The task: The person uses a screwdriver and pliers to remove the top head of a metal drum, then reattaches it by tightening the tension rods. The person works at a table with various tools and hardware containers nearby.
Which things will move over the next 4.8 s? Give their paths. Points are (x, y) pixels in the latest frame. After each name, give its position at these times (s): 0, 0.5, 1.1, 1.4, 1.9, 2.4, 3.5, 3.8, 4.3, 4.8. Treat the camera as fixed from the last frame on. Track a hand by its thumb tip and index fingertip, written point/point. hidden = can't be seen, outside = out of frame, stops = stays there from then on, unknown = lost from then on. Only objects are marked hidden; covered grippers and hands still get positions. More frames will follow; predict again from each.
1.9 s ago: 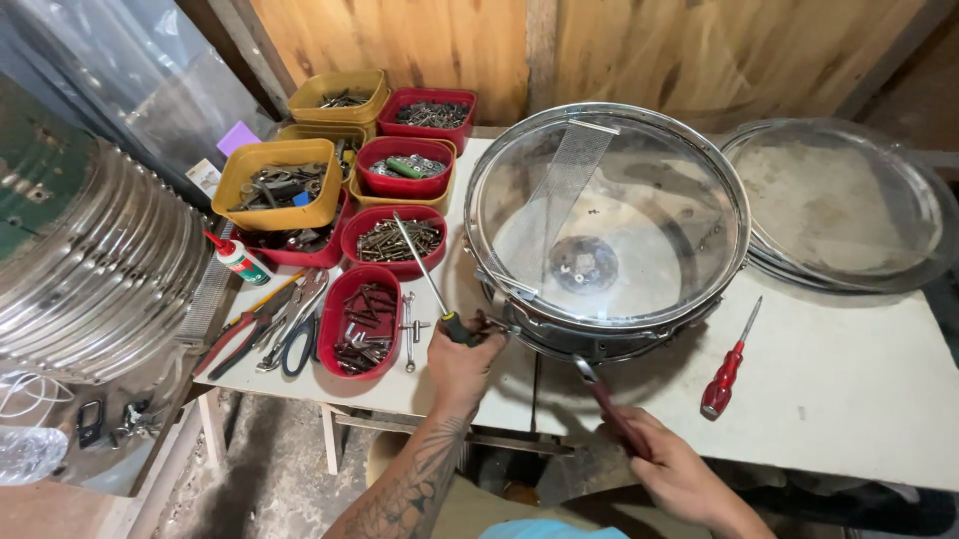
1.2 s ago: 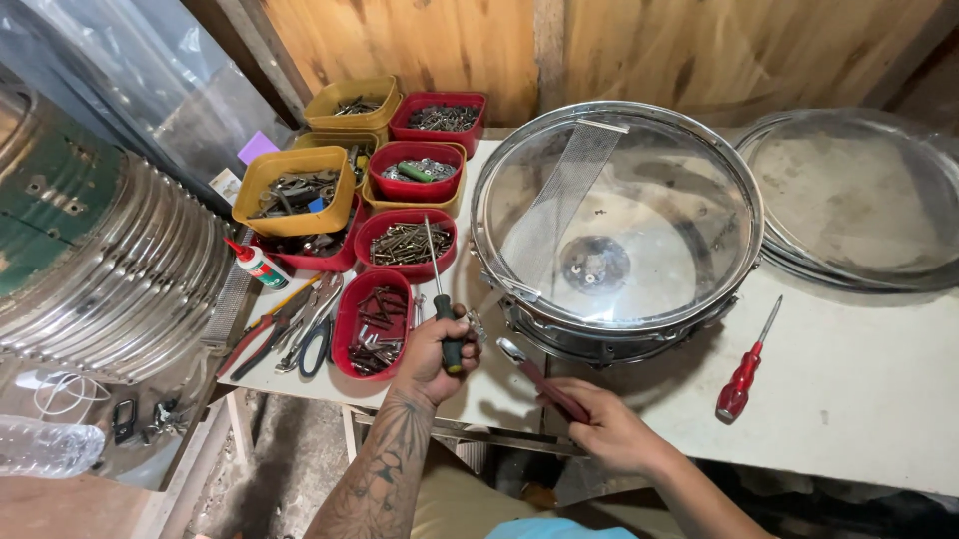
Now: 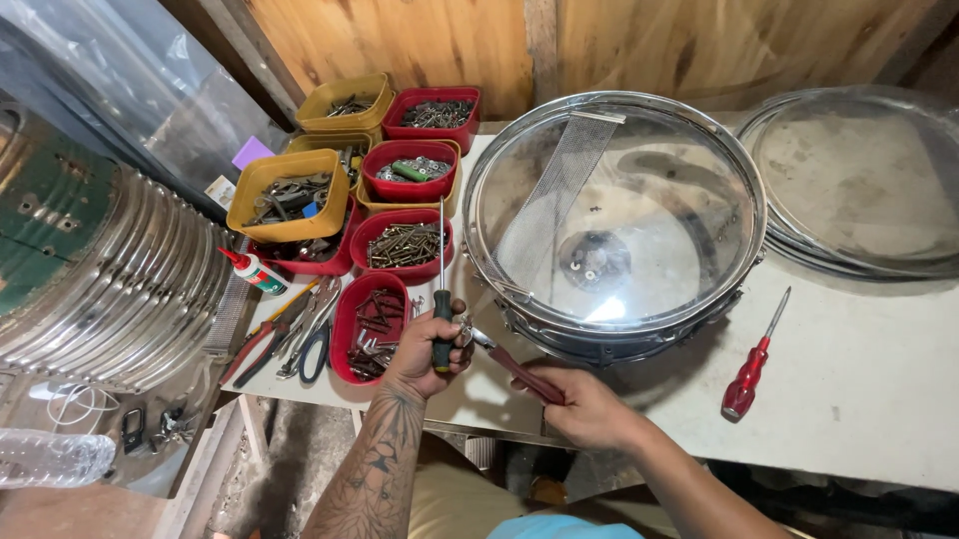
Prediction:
green and yellow screwdriver: (442, 296) (444, 292) (405, 295) (324, 299) (304, 350) (331, 324) (353, 280) (349, 282) (357, 276) (359, 276)
pliers with dark red handles: (517, 371) (523, 364) (528, 364) (533, 363) (540, 360) (542, 360) (537, 365) (538, 365) stops
small chrome snare strap clamp: (466, 328) (466, 328) (479, 335) (488, 333) (498, 329) stops
left hand: (459, 332)/(461, 311) (458, 335)/(461, 309) (420, 336)/(416, 311) (323, 358)/(295, 323) (242, 345)/(210, 315) (274, 311)/(246, 290) (291, 248)/(261, 219) (317, 238)/(258, 208) (311, 241)/(268, 191) (331, 220)/(276, 193)
right hand: (551, 408)/(513, 384) (562, 399)/(520, 385) (539, 383)/(534, 360) (527, 383)/(527, 359) (530, 371)/(537, 358) (534, 370)/(537, 358) (532, 371)/(550, 376) (530, 370)/(548, 376) (531, 372)/(544, 367) (540, 374)/(548, 360)

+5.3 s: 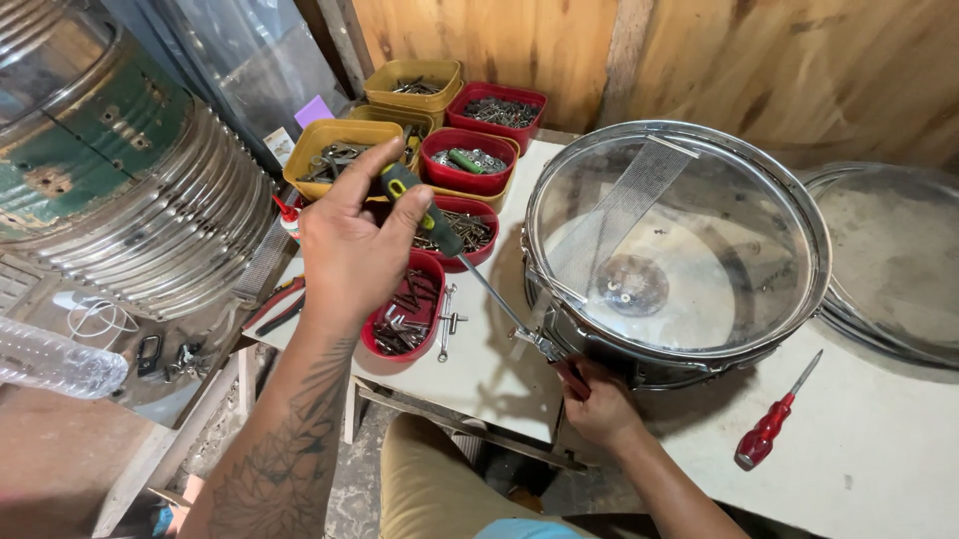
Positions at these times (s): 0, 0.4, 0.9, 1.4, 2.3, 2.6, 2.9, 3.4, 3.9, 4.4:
green and yellow screwdriver: (453, 247) (449, 245) (435, 251) (405, 276) (483, 351) (479, 351) (479, 351) (483, 353) (475, 328) (420, 268)
pliers with dark red handles: (569, 376) (568, 375) (567, 374) (567, 371) (550, 387) (548, 384) (547, 383) (548, 379) (554, 358) (556, 355)
small chrome snare strap clamp: (529, 337) (527, 335) (527, 333) (526, 331) (524, 325) (524, 326) (524, 325) (525, 328) (529, 319) (534, 317)
left hand: (417, 188)/(396, 139) (399, 191)/(395, 136) (386, 202)/(386, 170) (425, 273)/(426, 246) (520, 333)/(511, 335) (516, 331)/(506, 336) (516, 332)/(508, 335) (518, 337)/(509, 338) (495, 321)/(481, 313) (380, 231)/(362, 213)
right hand: (560, 384)/(572, 374) (564, 386)/(564, 360) (563, 383)/(564, 358) (562, 382)/(566, 359) (545, 393)/(546, 408) (542, 392)/(544, 406) (542, 391)/(543, 407) (530, 402)/(543, 401) (539, 382)/(538, 369) (535, 369)/(548, 367)

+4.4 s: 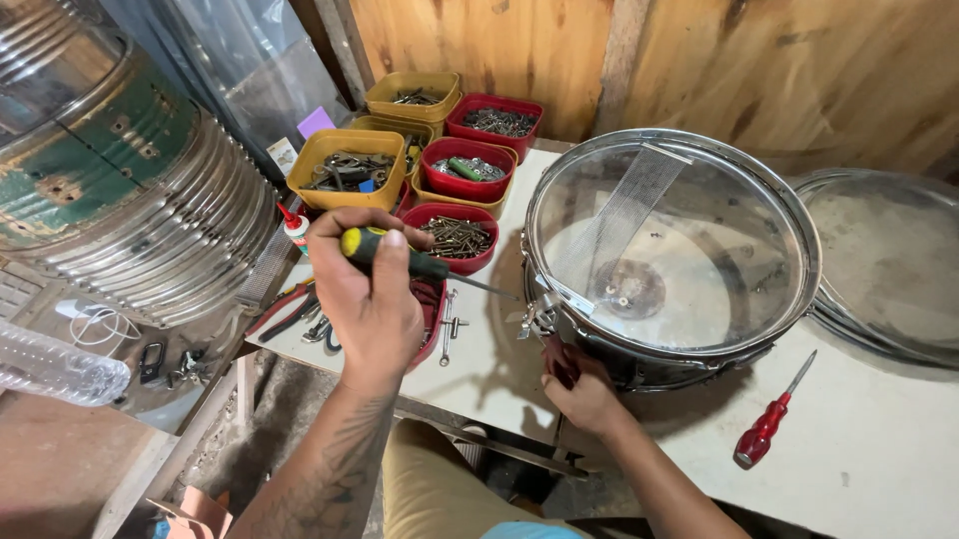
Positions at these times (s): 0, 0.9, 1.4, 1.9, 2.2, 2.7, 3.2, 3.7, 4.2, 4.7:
green and yellow screwdriver: (429, 268) (434, 243) (449, 213) (451, 211) (460, 209) (465, 209) (462, 219) (459, 224) (441, 290) (465, 344)
left hand: (390, 232)/(373, 216) (389, 182)/(368, 165) (417, 148)/(404, 133) (418, 150)/(408, 128) (443, 141)/(422, 103) (434, 143)/(421, 108) (468, 137)/(425, 124) (450, 144)/(422, 131) (445, 297)/(415, 284) (495, 369)/(466, 347)

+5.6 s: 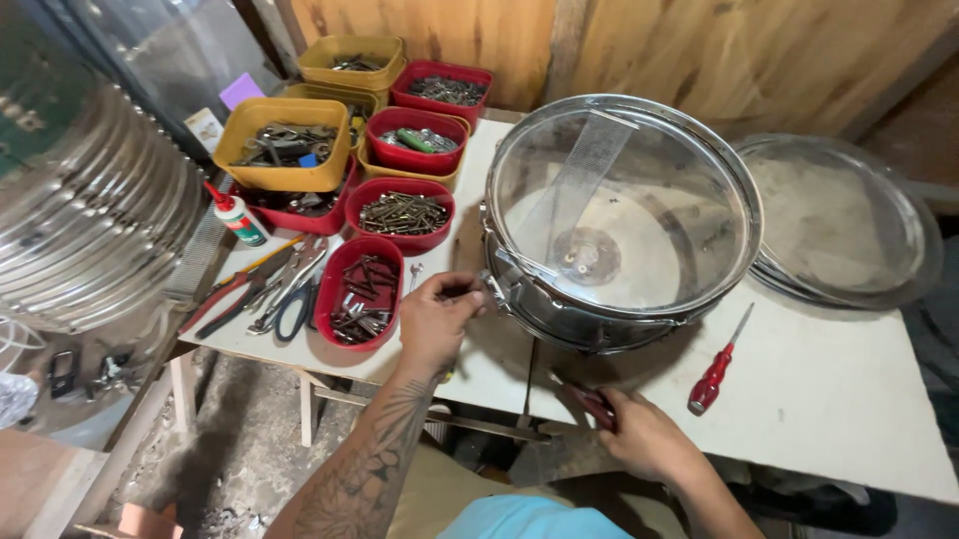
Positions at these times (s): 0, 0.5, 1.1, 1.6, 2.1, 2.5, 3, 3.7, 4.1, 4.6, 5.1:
pliers with dark red handles: (590, 403) (769, 390) stops
left hand: (484, 295)/(475, 279) (489, 309)/(479, 283) (488, 311)/(485, 293) (487, 305)/(490, 294) (498, 299)/(500, 287) (495, 295)/(482, 293) (487, 289)/(480, 295) (492, 288)/(476, 299) (484, 286)/(487, 307) stops
right hand: (604, 432)/(598, 396) (758, 421)/(766, 417) (633, 387)/(631, 376) (510, 293)/(492, 305) (507, 307)/(507, 299) (498, 310)/(503, 290) (492, 308)/(499, 289) stops

